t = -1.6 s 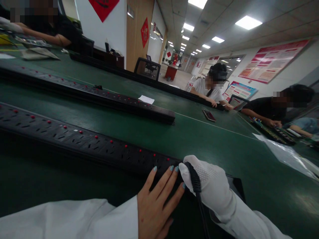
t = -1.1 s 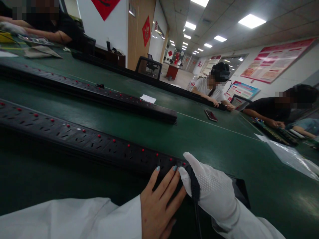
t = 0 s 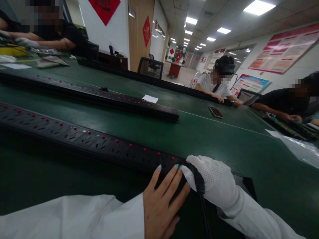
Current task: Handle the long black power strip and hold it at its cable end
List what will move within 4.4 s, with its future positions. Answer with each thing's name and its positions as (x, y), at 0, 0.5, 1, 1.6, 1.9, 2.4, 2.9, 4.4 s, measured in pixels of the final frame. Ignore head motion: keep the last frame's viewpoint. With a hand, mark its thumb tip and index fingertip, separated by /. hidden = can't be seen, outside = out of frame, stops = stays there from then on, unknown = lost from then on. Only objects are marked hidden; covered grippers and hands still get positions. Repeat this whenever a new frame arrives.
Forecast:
long black power strip: (121, 151) (123, 155) (136, 156) stops
black plug with cable: (197, 178) (208, 180) (218, 181) (219, 181) (218, 180) stops
left hand: (180, 215)/(190, 185) (179, 210)/(197, 189) (185, 207)/(194, 184) (187, 208)/(193, 185) (185, 211)/(193, 185) (182, 212)/(194, 184) (180, 211)/(192, 183) (180, 211)/(192, 181)
right hand: (186, 166)/(188, 160) (197, 168)/(199, 164) (207, 171)/(207, 168) stops

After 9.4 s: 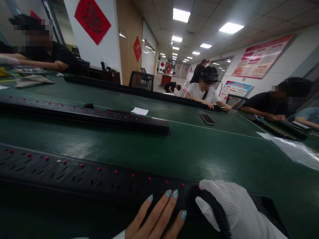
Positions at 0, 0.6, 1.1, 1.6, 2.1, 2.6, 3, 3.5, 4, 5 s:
long black power strip: (122, 185) (122, 185) (121, 186) (122, 186) (122, 185) (121, 186) (121, 186) (121, 186) (122, 186) (108, 182)
black plug with cable: (214, 204) (215, 204) (215, 204) (215, 204) (216, 204) (217, 199) (217, 211) (217, 210) (217, 211) (204, 198)
left hand: (178, 228)/(186, 213) (181, 235)/(185, 213) (179, 237)/(185, 213) outside/(185, 214) (176, 231)/(185, 213) outside/(186, 213) outside/(186, 213) outside/(185, 213) outside/(186, 214) outside/(186, 212)
right hand: (202, 194)/(202, 189) (202, 194)/(202, 189) (201, 194)/(201, 187) (201, 194)/(201, 188) (200, 194)/(203, 193) (201, 194)/(205, 196) (203, 200)/(204, 191) (203, 199)/(203, 192) (203, 198)/(202, 190) (188, 185)/(181, 173)

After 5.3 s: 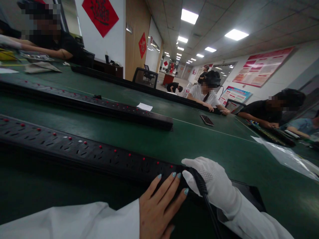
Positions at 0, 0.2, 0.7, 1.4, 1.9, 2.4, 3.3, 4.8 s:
long black power strip: (126, 165) (128, 166) (138, 168) stops
left hand: (175, 225)/(187, 190) (178, 223)/(187, 189) (182, 213)/(186, 193) (183, 212)/(186, 192) (171, 204)/(182, 189) (171, 203)/(178, 190) (174, 205)/(180, 191) (171, 207)/(176, 194)

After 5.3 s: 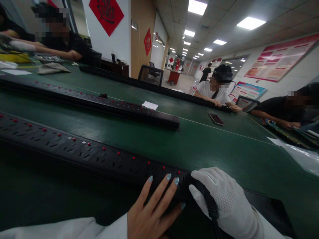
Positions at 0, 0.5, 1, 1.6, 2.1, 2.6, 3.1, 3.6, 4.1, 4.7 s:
black plug with cable: (207, 195) (207, 194) (209, 196) (218, 197) (218, 197) (218, 196) (220, 205) (217, 203) (220, 203) (233, 199)
left hand: (178, 228)/(184, 204) (179, 223)/(186, 203) (179, 212)/(193, 204) (183, 218)/(192, 210) (180, 219)/(191, 209) (181, 220)/(192, 210) (186, 224)/(197, 207) (181, 219)/(195, 200) (183, 216)/(193, 201) (184, 218)/(192, 201)
right hand: (194, 184)/(192, 175) (194, 184)/(193, 178) (197, 184)/(195, 177) (205, 186)/(203, 180) (205, 187)/(203, 180) (204, 185)/(202, 180) (205, 187)/(200, 182) (204, 186)/(201, 186) (206, 185)/(198, 181) (212, 182)/(207, 182)

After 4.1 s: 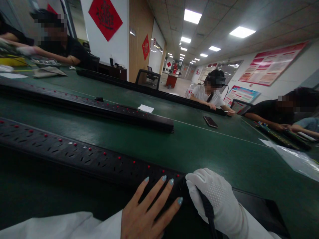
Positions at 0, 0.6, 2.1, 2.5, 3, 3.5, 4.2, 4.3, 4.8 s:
long black power strip: (141, 175) (141, 176) (131, 172) stops
black plug with cable: (206, 201) (217, 196) (198, 192) (185, 190) (184, 190) stops
left hand: (172, 216)/(181, 200) (173, 217)/(180, 200) (172, 222)/(180, 200) (172, 221)/(180, 200) (171, 222)/(180, 199) (173, 220)/(182, 198) stops
right hand: (194, 185)/(187, 180) (198, 181)/(194, 181) (185, 174)/(179, 158) (174, 177)/(168, 163) (173, 180)/(172, 166) (172, 182)/(167, 165) (174, 184)/(166, 171) (175, 180)/(170, 169) (175, 179)/(169, 167)

